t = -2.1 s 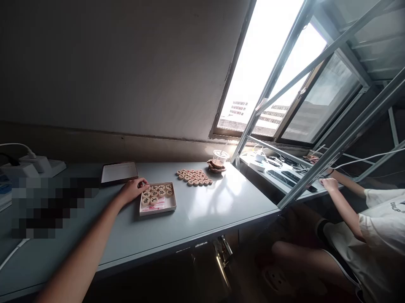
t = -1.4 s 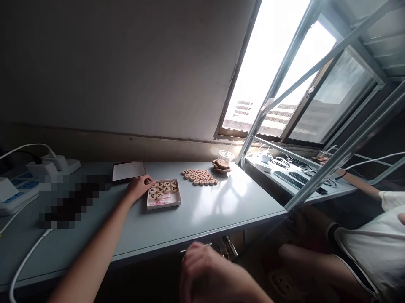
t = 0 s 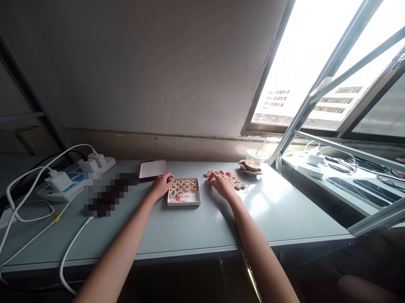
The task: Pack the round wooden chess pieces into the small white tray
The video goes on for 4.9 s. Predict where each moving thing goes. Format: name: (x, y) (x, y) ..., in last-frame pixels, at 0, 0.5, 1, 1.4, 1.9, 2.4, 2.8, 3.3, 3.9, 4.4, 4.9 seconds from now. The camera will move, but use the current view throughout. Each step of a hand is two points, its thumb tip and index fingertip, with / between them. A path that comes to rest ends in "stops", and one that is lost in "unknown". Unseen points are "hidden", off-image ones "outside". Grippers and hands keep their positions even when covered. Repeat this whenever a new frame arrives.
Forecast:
round wooden chess piece: hidden (203, 179) (188, 189) (188, 191) stops
round wooden chess piece: hidden hidden hidden hidden (205, 178) (196, 189) (195, 191) stops
round wooden chess piece: hidden hidden hidden hidden hidden hidden hidden hidden (206, 179) (181, 191) (178, 198)
right hand: (210, 180)/(210, 180) (201, 182)/(203, 180) (189, 194)/(189, 189) (191, 191)/(190, 189) (207, 181)/(205, 177) (195, 192)/(195, 188) (194, 194)/(194, 192) (199, 183)/(198, 184) (207, 179)/(207, 179) (183, 196)/(182, 190) (179, 198)/(180, 199)

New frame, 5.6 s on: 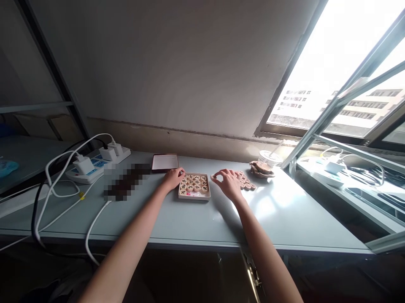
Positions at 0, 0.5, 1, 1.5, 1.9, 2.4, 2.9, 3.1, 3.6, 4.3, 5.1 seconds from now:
round wooden chess piece: (214, 178) (198, 189) (189, 192) stops
round wooden chess piece: hidden hidden hidden (215, 182) (203, 191) (197, 193) stops
right hand: (212, 177)/(214, 177) (197, 190)/(198, 192) (221, 178)/(221, 177) (213, 182)/(216, 182) (202, 191)/(203, 190) (219, 182)/(223, 183) (209, 192)/(208, 187) (207, 196)/(204, 190) (206, 192)/(206, 191) (206, 195)/(208, 194) (206, 185)/(205, 188)

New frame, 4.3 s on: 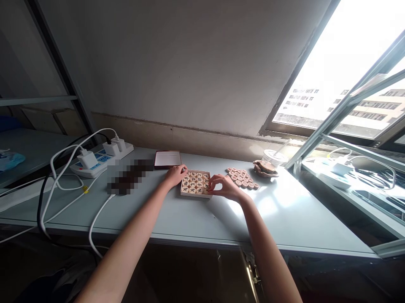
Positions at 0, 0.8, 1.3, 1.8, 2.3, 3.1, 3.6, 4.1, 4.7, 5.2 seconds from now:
round wooden chess piece: hidden hidden hidden hidden (222, 170) (223, 167) (193, 171) (189, 171) stops
round wooden chess piece: hidden hidden hidden hidden hidden hidden hidden (228, 170) (196, 172) (196, 172)
left hand: (187, 171)/(188, 171) (187, 170)/(188, 172) (187, 171)/(187, 172) (187, 170)/(188, 172) (187, 169)/(188, 172) (190, 171)/(188, 172) (189, 170)/(189, 172) (193, 173)/(188, 172) (192, 170)/(188, 171) (176, 170)/(185, 169)
right hand: (208, 193)/(210, 192) (209, 183)/(208, 185) (207, 183)/(204, 181) (212, 177)/(211, 170) (223, 178)/(219, 173) (219, 170)/(218, 164) (195, 173)/(194, 169) (229, 174)/(226, 168) (201, 173)/(199, 170) (231, 174)/(233, 172)

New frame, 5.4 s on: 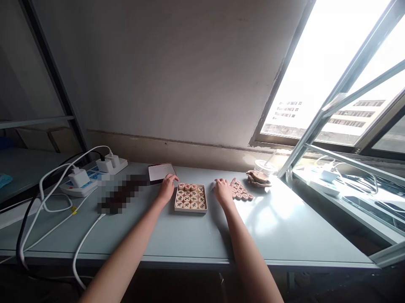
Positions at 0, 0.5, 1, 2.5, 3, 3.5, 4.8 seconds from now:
round wooden chess piece: (215, 183) (204, 179) (201, 186) stops
round wooden chess piece: hidden hidden hidden hidden (206, 177) (186, 182) (185, 186)
left hand: (170, 184)/(179, 182) (169, 182)/(179, 175) (168, 181)/(174, 166) (177, 191)/(173, 199) (182, 187)/(179, 195) (185, 183)/(180, 193) (187, 187)/(178, 196)
right hand: (219, 184)/(217, 182) (204, 180)/(204, 180) (201, 189)/(203, 187) (210, 185)/(207, 178) (206, 177)/(206, 175) (191, 184)/(189, 180) (198, 185)/(196, 183)

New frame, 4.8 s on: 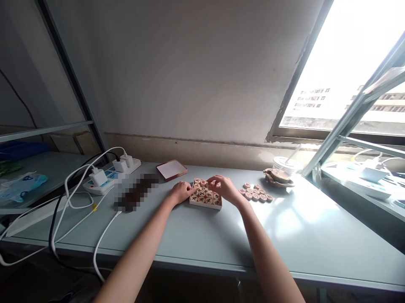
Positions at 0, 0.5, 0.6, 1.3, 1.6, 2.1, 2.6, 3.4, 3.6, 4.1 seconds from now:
round wooden chess piece: hidden hidden hidden hidden (235, 182) (227, 184) (212, 185) (210, 189) stops
left hand: (198, 187)/(189, 197) (197, 187)/(191, 196) (196, 186)/(191, 195) (159, 162)/(165, 170) (160, 162)/(166, 170) (156, 157)/(166, 158) (178, 207)/(184, 204) (193, 183)/(192, 189) stops
right hand: (210, 185)/(208, 183) (204, 188)/(204, 186) (205, 188)/(204, 186) (227, 176)/(228, 175) (233, 183)/(232, 179) (225, 179)/(228, 181) (212, 183)/(210, 180) (217, 181)/(217, 178) (216, 184)/(215, 183) (217, 191)/(213, 181)

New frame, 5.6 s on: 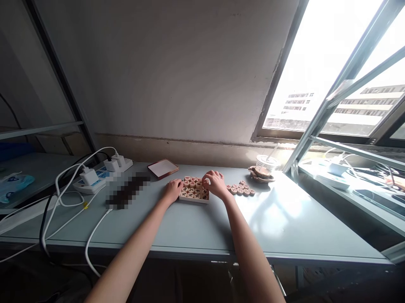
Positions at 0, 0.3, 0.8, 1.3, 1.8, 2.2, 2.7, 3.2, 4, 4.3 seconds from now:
round wooden chess piece: hidden hidden hidden hidden hidden hidden (228, 187) (219, 182) (208, 185) (208, 186)
right hand: (206, 182)/(203, 183) (209, 182)/(202, 186) (208, 181)/(202, 185) (210, 180)/(203, 185) (208, 183)/(201, 189) (209, 183)/(201, 188) (228, 181)/(226, 181) (219, 183)/(218, 180) (206, 186)/(205, 182) (206, 187)/(205, 184)

